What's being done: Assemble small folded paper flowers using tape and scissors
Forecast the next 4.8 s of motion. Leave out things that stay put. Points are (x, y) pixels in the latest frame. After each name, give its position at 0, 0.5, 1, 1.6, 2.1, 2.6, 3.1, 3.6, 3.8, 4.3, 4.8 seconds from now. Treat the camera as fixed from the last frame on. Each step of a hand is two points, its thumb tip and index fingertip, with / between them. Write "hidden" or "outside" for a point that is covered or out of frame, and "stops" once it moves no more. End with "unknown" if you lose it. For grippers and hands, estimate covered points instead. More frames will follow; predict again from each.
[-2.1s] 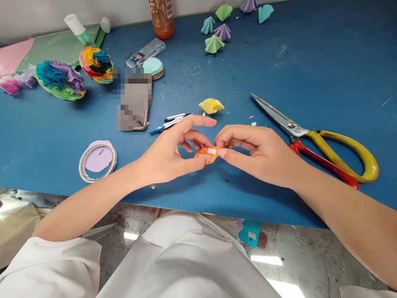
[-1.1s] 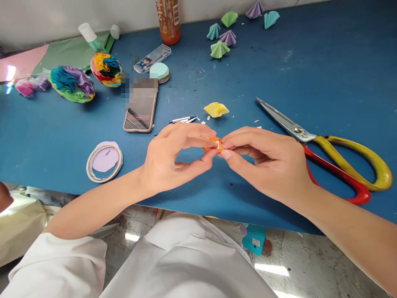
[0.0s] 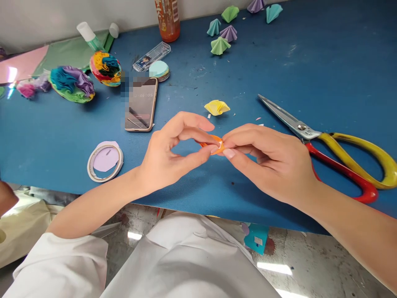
orange folded paper flower: (215, 146) (212, 147) (212, 147) (211, 148) (212, 149) (207, 150) (216, 146) (214, 152) (214, 151) (211, 149) (217, 151)
left hand: (217, 151)/(214, 129) (219, 156)/(217, 132) (215, 151)/(218, 139) (214, 149)/(214, 143) (210, 149)/(213, 142) (217, 157)/(218, 137) (212, 150)/(217, 128) (213, 159)/(218, 143) (216, 159)/(219, 140) (218, 157)/(211, 142) (216, 155)/(211, 137)
right hand: (225, 150)/(219, 155) (226, 152)/(220, 159) (223, 151)/(217, 156) (222, 152)/(219, 158) (224, 151)/(219, 156) (228, 153)/(222, 159) (234, 146)/(230, 151) (229, 151)/(224, 154) (228, 151)/(223, 156) (226, 151)/(222, 157) (228, 147)/(228, 145)

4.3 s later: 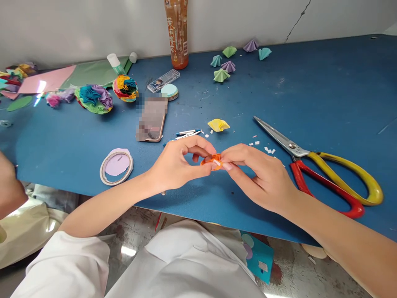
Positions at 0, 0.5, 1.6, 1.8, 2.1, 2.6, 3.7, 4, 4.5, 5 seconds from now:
left hand: (219, 168)/(213, 155) (218, 166)/(214, 151) (214, 167)/(216, 160) (213, 167)/(216, 161) (217, 167)/(218, 160) (212, 164)/(213, 154) (214, 165)/(216, 159) (217, 165)/(217, 159) (214, 159)/(214, 156) (211, 155)/(215, 155)
right hand: (226, 163)/(223, 167) (228, 160)/(228, 158) (224, 165)/(218, 164) (225, 164)/(218, 164) (221, 163)/(221, 165) (231, 155)/(232, 158) (224, 161)/(219, 162) (227, 160)/(223, 163) (246, 143)/(246, 141) (227, 162)/(219, 153)

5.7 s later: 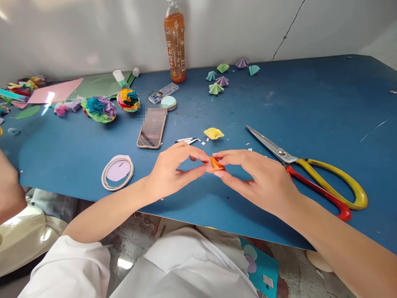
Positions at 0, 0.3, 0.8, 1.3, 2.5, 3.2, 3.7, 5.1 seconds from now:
orange folded paper flower: (215, 165) (215, 164) (214, 165) (214, 165) (209, 162) (213, 159) (222, 150) (229, 152)
yellow folded paper flower: (213, 133) (213, 133) (213, 133) (213, 133) (213, 133) (213, 133) (213, 133) (214, 160)
left hand: (211, 169)/(208, 162) (208, 167)/(210, 162) (206, 168)/(210, 162) (203, 168)/(209, 162) (201, 165)/(193, 159) (183, 145)/(187, 140) (194, 141)/(198, 136) (212, 164)/(214, 154)
right hand: (219, 169)/(218, 165) (219, 168)/(219, 166) (214, 171)/(215, 167) (215, 170)/(216, 166) (218, 166)/(219, 168) (219, 163)/(222, 163) (223, 151)/(233, 151) (233, 146)/(236, 148)

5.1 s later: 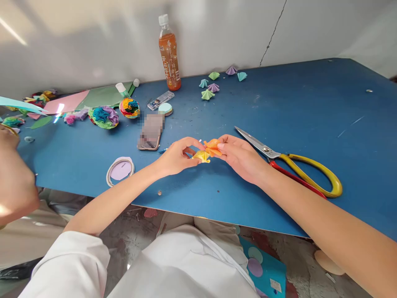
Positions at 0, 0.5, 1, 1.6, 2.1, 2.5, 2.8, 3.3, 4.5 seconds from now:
orange folded paper flower: (213, 148) (212, 148) (205, 157) (202, 159) (205, 160) (203, 163) (203, 162) (203, 161) (200, 159)
yellow folded paper flower: (202, 156) (192, 154) (191, 156) (192, 159) (194, 155) (196, 158) (195, 159) (196, 158) (199, 151)
left hand: (201, 160)/(203, 151) (191, 156)/(200, 156) (190, 162)/(201, 156) (194, 164)/(206, 159) (194, 164)/(205, 154) (194, 165)/(207, 156) (194, 165)/(207, 155) (196, 165)/(207, 155) (192, 160)/(205, 147)
right hand: (215, 143)/(220, 145) (212, 147)/(220, 145) (204, 161)/(206, 155) (202, 160)/(204, 157) (205, 165)/(206, 159) (203, 166)/(206, 160) (204, 165)/(205, 160) (207, 163)/(205, 159) (210, 159)/(207, 157)

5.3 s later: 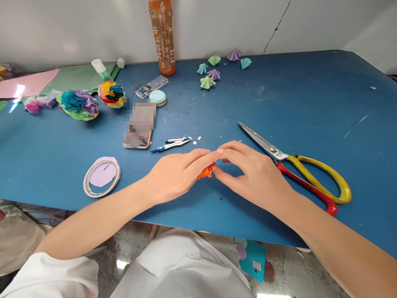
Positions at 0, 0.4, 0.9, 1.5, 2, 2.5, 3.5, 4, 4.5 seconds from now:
orange folded paper flower: (207, 171) (208, 174) (208, 174) (206, 170) (208, 168) (208, 166) (199, 158) (197, 158) (199, 161)
yellow folded paper flower: hidden hidden (210, 162) (208, 155) (205, 154) (207, 152) (207, 148) (209, 150) (212, 155)
left hand: (194, 166)/(224, 150) (197, 168)/(226, 151) (196, 167)/(221, 150) (196, 163)/(204, 160) (198, 162)/(204, 157) (211, 173)/(203, 144) (205, 163)/(199, 131) (202, 166)/(202, 133) (203, 171)/(208, 138)
right hand: (217, 163)/(212, 159) (216, 166)/(211, 166) (216, 164)/(211, 167) (216, 164)/(211, 164) (217, 162)/(210, 161) (220, 161)/(217, 162) (222, 161)/(217, 137) (222, 160)/(217, 148) (220, 161)/(218, 158)

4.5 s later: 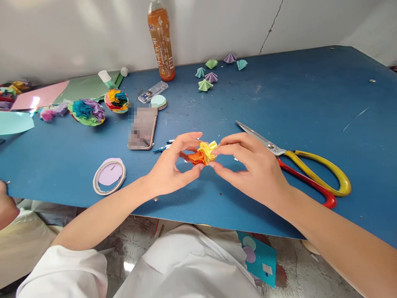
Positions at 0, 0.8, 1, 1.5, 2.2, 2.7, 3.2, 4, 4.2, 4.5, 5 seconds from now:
yellow folded paper flower: (208, 151) (213, 151) (213, 157) (207, 160) (204, 160) (205, 168) (207, 173) stops
left hand: (201, 167)/(203, 136) (200, 164)/(208, 151) (203, 164)/(205, 160) (206, 164)/(203, 160) (202, 161)/(200, 160) (206, 168)/(203, 167) (208, 171)/(206, 170) stops
right hand: (216, 157)/(214, 154) (216, 153)/(218, 156) (213, 154)/(217, 158) (206, 159)/(209, 159) (211, 161)/(206, 160) (213, 165)/(205, 166) (210, 166)/(210, 168) (210, 166)/(210, 171) (211, 166)/(212, 170) (210, 167)/(211, 172) (208, 170)/(207, 173)

